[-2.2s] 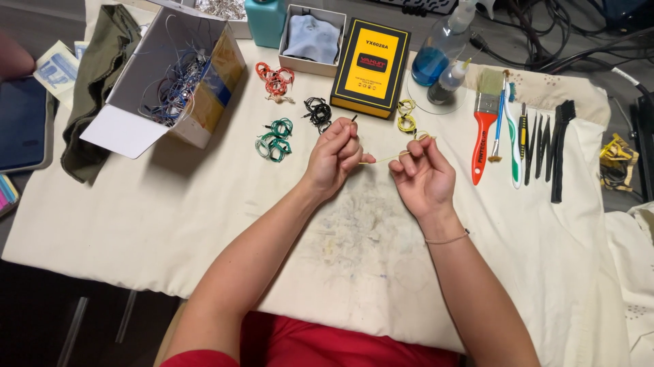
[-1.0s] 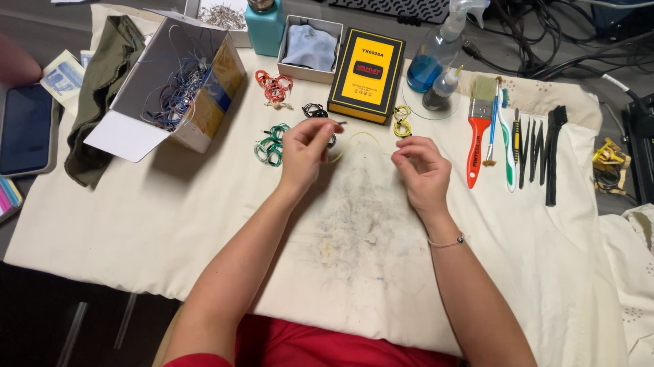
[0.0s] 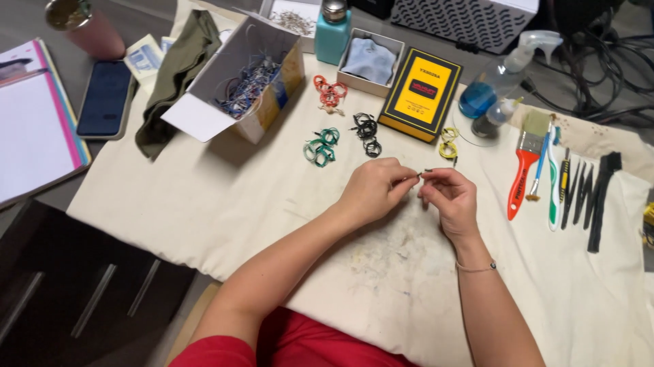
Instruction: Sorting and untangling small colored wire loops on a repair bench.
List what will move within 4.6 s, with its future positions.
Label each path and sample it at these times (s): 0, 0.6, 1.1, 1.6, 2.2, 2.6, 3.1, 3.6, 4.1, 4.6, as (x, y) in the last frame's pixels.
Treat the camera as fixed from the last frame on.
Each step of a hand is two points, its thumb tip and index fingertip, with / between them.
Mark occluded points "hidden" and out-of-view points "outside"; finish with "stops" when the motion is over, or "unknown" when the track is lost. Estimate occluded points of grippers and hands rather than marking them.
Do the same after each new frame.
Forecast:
yellow wire with black connectors: (420, 176) (246, 66) (263, 75) (258, 74) (250, 72) stops
yellow wire with black connectors: (448, 151) (448, 151) (448, 151) (448, 151) (451, 156) (423, 171) (419, 177) (428, 183) (424, 180) (425, 174)
left hand: (412, 179)/(415, 175) (244, 62)/(249, 63) (261, 85)/(252, 45) (236, 54)/(244, 40) (430, 175)/(434, 174) (427, 179)/(427, 170) (416, 172)/(413, 167) (424, 183)/(429, 179) (421, 177)/(425, 174) (418, 171)/(421, 168)
right hand: (422, 185)/(426, 175) (425, 184)/(421, 178) (426, 184)/(421, 179) (453, 170)/(446, 171) (461, 165)/(463, 166) (433, 175)/(434, 175) (423, 179)/(432, 164) (438, 173)/(438, 164) (428, 177)/(427, 173) (455, 169)/(451, 170)

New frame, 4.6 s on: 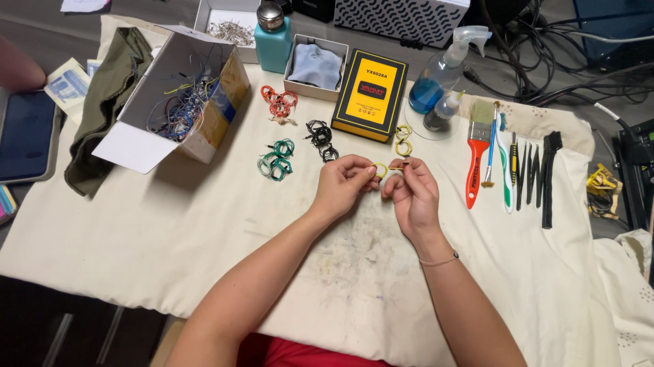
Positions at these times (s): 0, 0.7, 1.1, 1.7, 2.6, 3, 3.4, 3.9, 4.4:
yellow wire with black connectors: (381, 171) (373, 163) (377, 165) (385, 170) (383, 173) (378, 164) (360, 178) (366, 189) (377, 182)
left hand: (373, 169)/(376, 166) (368, 165)/(367, 162) (370, 169)/(372, 165) (377, 175)/(381, 172) (370, 171)/(381, 169) (368, 162)/(371, 157) (353, 154)/(355, 148) (378, 173)/(381, 159) (374, 174)/(380, 168)
right hand: (407, 164)/(404, 165) (379, 177)/(381, 172) (379, 174)/(383, 168) (387, 171)/(395, 167) (401, 168)/(391, 178) (425, 170)/(422, 183) (382, 201)/(386, 211) (377, 177)/(381, 173) (387, 171)/(386, 167)

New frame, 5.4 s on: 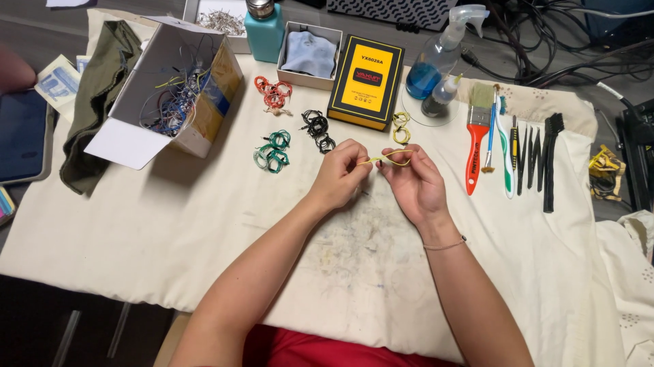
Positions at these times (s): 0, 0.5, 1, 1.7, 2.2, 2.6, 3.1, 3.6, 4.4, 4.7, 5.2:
yellow wire with black connectors: (386, 158) (390, 156) (403, 162) (396, 179) (392, 178) (390, 173) (141, 70) (183, 96) stops
left hand: (368, 165)/(358, 173) (366, 163)/(357, 172) (384, 182)/(386, 146) (386, 197)/(401, 184) (383, 185)/(398, 175) (360, 179)/(369, 177) (144, 109)/(163, 97) (123, 58)/(109, 79) (157, 89)/(169, 101) (198, 106)/(190, 95) (140, 86)/(150, 97)
right hand: (413, 152)/(406, 154) (421, 155)/(428, 124) (421, 168)/(407, 132) (461, 154)/(430, 126) (438, 159)/(427, 132) (451, 161)/(441, 146) (429, 158)/(422, 147) (423, 151)/(417, 152) (418, 151)/(414, 154) (418, 150)/(415, 151) (436, 146)/(435, 146)

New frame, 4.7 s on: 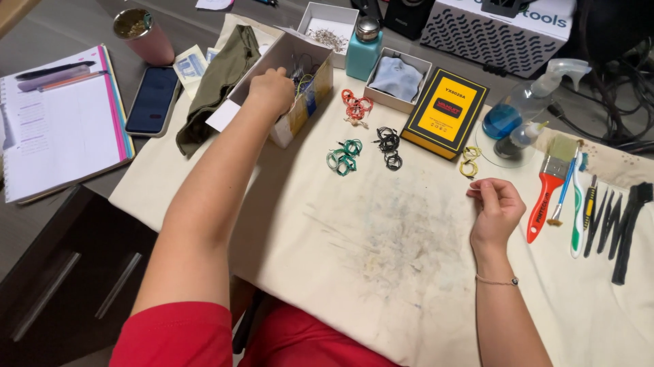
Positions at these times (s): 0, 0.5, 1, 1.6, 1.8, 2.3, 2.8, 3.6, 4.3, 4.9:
yellow wire with black connectors: (468, 168) (468, 168) (466, 170) (440, 185) (440, 186) (442, 186) (442, 194) (439, 183) (448, 188) (441, 187)
left hand: (287, 102)/(283, 91) (255, 75)/(260, 85) (434, 168)/(443, 164) (432, 180)/(440, 170) (435, 180)/(443, 179) (440, 184)/(446, 183) (438, 189)/(445, 187) (435, 182)/(441, 179) (442, 188)/(448, 186) (435, 182)/(440, 179)
right hand: (485, 182)/(481, 182) (505, 181)/(503, 181) (464, 186)/(464, 174) (451, 187)/(452, 182) (451, 187)/(451, 182) (452, 186)/(460, 170) (457, 184)/(458, 180) (441, 189)/(445, 184) (449, 190)/(449, 182) (455, 185)/(453, 186)

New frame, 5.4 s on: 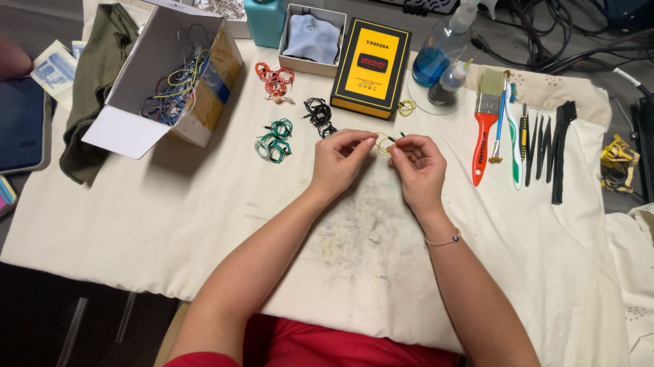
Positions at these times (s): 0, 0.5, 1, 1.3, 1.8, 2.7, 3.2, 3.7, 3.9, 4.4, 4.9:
yellow wire with black connectors: (385, 145) (402, 145) (379, 144) (372, 142) (376, 150) (393, 146) (380, 144) (397, 144) (390, 153) (397, 154) (396, 153)
left hand: (373, 140)/(377, 136) (394, 173)/(398, 172) (378, 140)/(379, 137) (370, 134)/(370, 129) (381, 143)/(380, 138) (370, 137)/(372, 117) (387, 152)/(383, 147) (372, 142)/(373, 150) (368, 156)/(357, 162) (376, 141)/(364, 157) (374, 141)/(361, 159)
right hand: (393, 148)/(400, 139) (408, 140)/(418, 134) (393, 145)/(399, 143) (369, 162)/(376, 157) (388, 150)/(383, 148) (411, 141)/(409, 141) (386, 151)/(387, 149) (415, 143)/(410, 143) (411, 153)/(405, 157) (413, 163)/(422, 161) (420, 139)/(413, 140)

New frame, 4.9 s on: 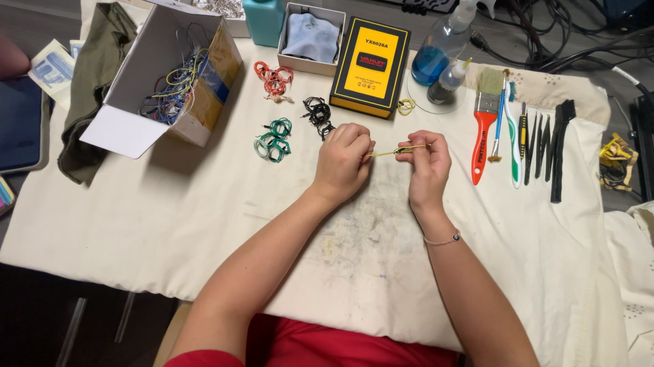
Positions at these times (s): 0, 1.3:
yellow wire with black connectors: (395, 152) (390, 136)
left hand: (373, 139)/(360, 158) (366, 135)/(358, 122)

